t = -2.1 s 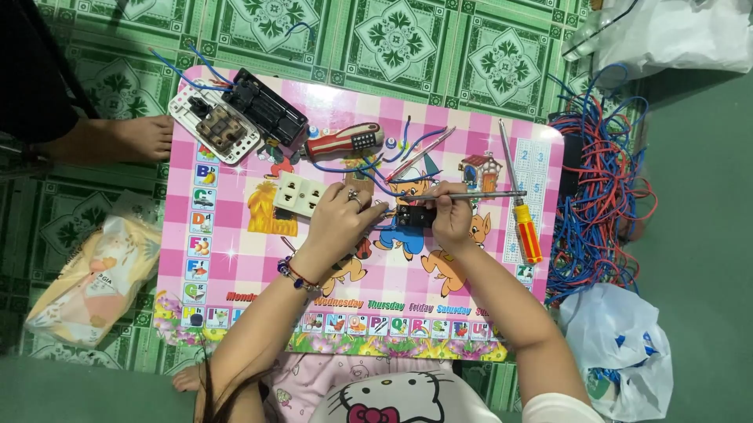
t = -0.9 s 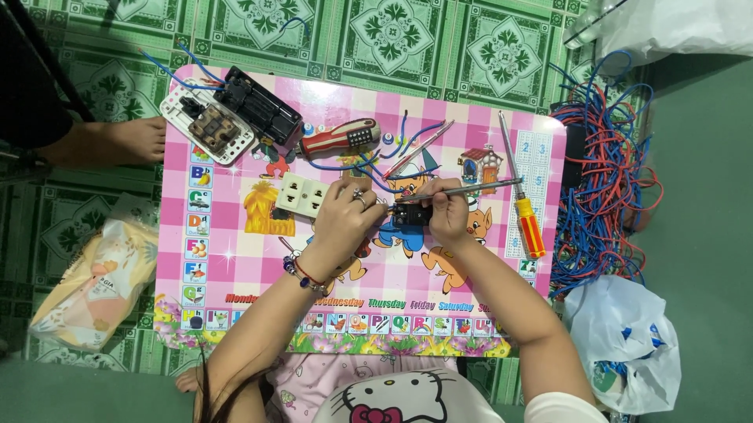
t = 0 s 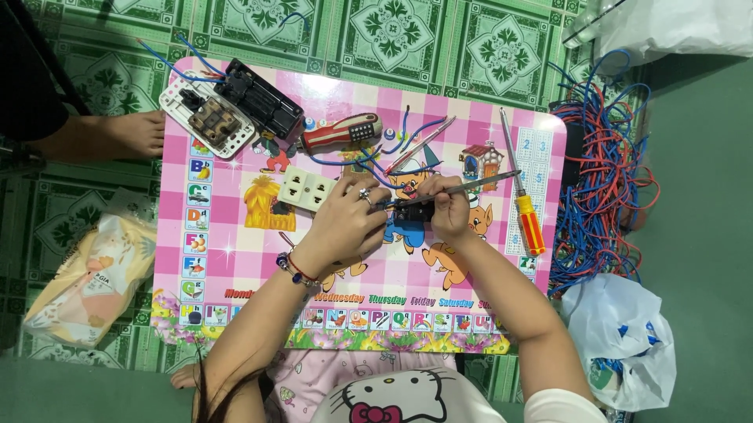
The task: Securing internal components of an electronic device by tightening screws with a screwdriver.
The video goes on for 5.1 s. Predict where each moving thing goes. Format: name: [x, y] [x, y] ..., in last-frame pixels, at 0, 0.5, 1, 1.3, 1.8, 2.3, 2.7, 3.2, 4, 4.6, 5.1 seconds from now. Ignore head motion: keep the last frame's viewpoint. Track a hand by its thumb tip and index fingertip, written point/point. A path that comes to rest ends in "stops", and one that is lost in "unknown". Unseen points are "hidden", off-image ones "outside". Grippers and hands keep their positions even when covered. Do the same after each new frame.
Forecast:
slim gray metal tool: [456, 188] [456, 188] [456, 187] [456, 187] [456, 187] [457, 187] [491, 191] [420, 227] [396, 227] [399, 225] [397, 213]
right hand: [446, 196]/[431, 195] [445, 195]/[430, 196] [445, 195]/[431, 196] [444, 194]/[431, 195] [445, 194]/[431, 196] [444, 194]/[430, 196] [477, 196]/[453, 201] [399, 241]/[398, 217] [397, 226]/[395, 217] [400, 220]/[403, 219] [395, 234]/[405, 206]

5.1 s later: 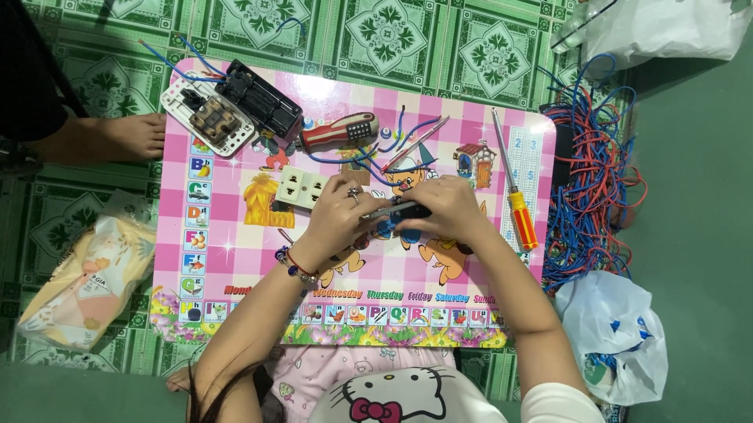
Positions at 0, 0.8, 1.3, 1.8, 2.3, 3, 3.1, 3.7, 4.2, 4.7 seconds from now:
slim gray metal tool: [393, 208] [415, 194] stops
right hand: [392, 228]/[401, 201] [403, 198]/[407, 188] stops

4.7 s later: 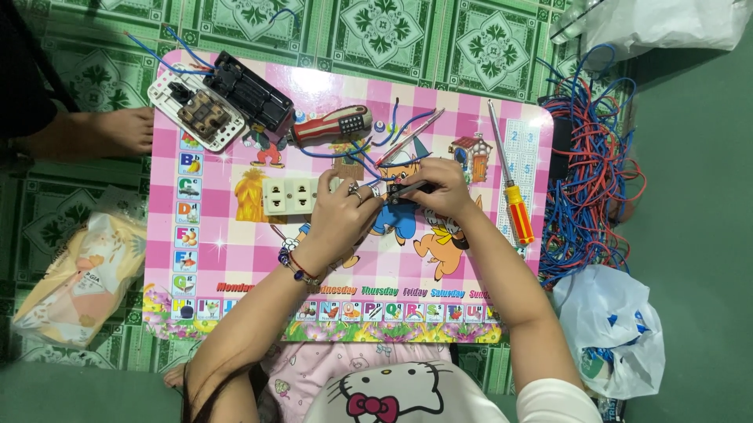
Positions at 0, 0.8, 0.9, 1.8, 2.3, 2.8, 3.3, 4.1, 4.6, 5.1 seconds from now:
slim gray metal tool: [408, 188] [409, 187] [410, 188] [410, 187] [410, 188] [410, 188] [408, 186] [415, 185] [418, 167] [415, 160]
left hand: [378, 202]/[377, 202] [383, 202]/[379, 201] [382, 200]/[379, 200] [382, 184]/[380, 184] [382, 187]/[379, 188] [384, 185]/[382, 184] [379, 209]/[377, 198] [388, 195]/[386, 190] [389, 213]/[380, 178] [386, 206]/[378, 181]
right hand: [398, 191]/[403, 184] [397, 188]/[403, 184] [396, 188]/[403, 184] [398, 190]/[402, 183] [398, 188]/[403, 183] [397, 183]/[405, 184] [399, 185]/[404, 182] [400, 193]/[410, 183] [411, 171]/[423, 187] [419, 166]/[420, 186]

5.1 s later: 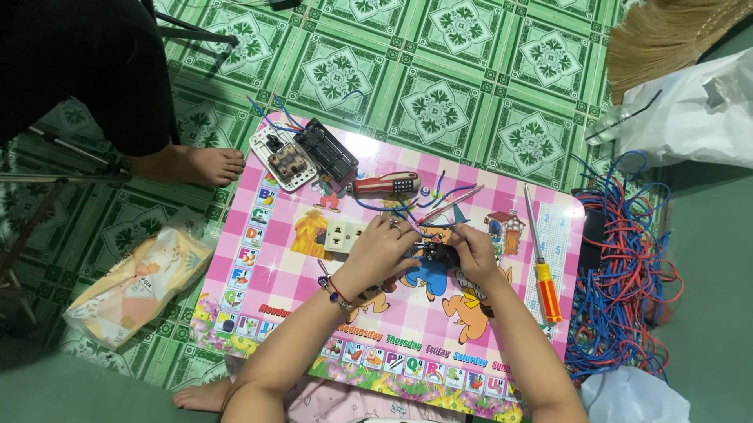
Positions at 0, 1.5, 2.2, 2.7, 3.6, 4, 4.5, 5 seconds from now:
slim gray metal tool: [453, 226] [457, 221] [516, 234] [474, 236] [454, 237] [447, 245] stops
right hand: [456, 231]/[455, 249] [455, 226]/[461, 247] [503, 230]/[481, 237] [449, 238]/[441, 243] [433, 241]/[432, 248] stops

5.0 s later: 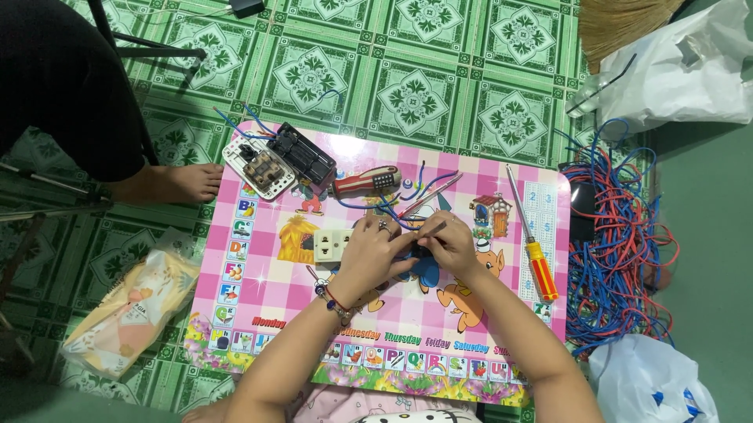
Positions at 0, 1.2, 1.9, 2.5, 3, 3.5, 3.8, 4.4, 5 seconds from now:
slim gray metal tool: [432, 233] [426, 235] [436, 229] [435, 236] [439, 233] [441, 228] [438, 235] [427, 238] [461, 219]
right hand: [417, 235]/[416, 241] [415, 235]/[416, 240] [419, 234]/[423, 239] [419, 237]/[416, 235] [434, 236]/[420, 234] [431, 235]/[412, 229] [421, 236]/[420, 238] [421, 238]/[417, 244] [446, 231]/[436, 240]

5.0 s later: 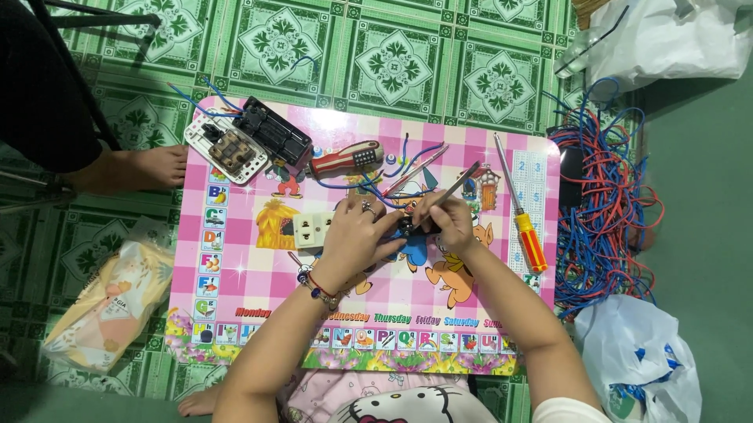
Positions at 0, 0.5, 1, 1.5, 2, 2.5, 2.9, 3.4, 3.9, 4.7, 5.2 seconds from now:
slim gray metal tool: [448, 193] [426, 212] [418, 214] [434, 226] [442, 214] [442, 214] [443, 215] [462, 205] [444, 203] [433, 206] [345, 220]
left hand: [403, 239]/[401, 215] [401, 240]/[401, 213] [401, 239]/[401, 215] [403, 237]/[402, 213] [393, 237]/[392, 232] [395, 235]/[393, 236] [412, 245]/[404, 215] [408, 239]/[403, 215] [412, 236]/[408, 210] [411, 237]/[405, 214] [386, 241]/[385, 220]
right hand: [434, 206]/[424, 216] [414, 220]/[406, 228] [404, 220]/[396, 224] [410, 234]/[408, 228] [423, 221]/[414, 222] [425, 222]/[417, 224] [428, 224]/[415, 227] [437, 209]/[436, 212] [420, 210]/[425, 209] [408, 213]/[416, 215] [361, 237]/[377, 244]

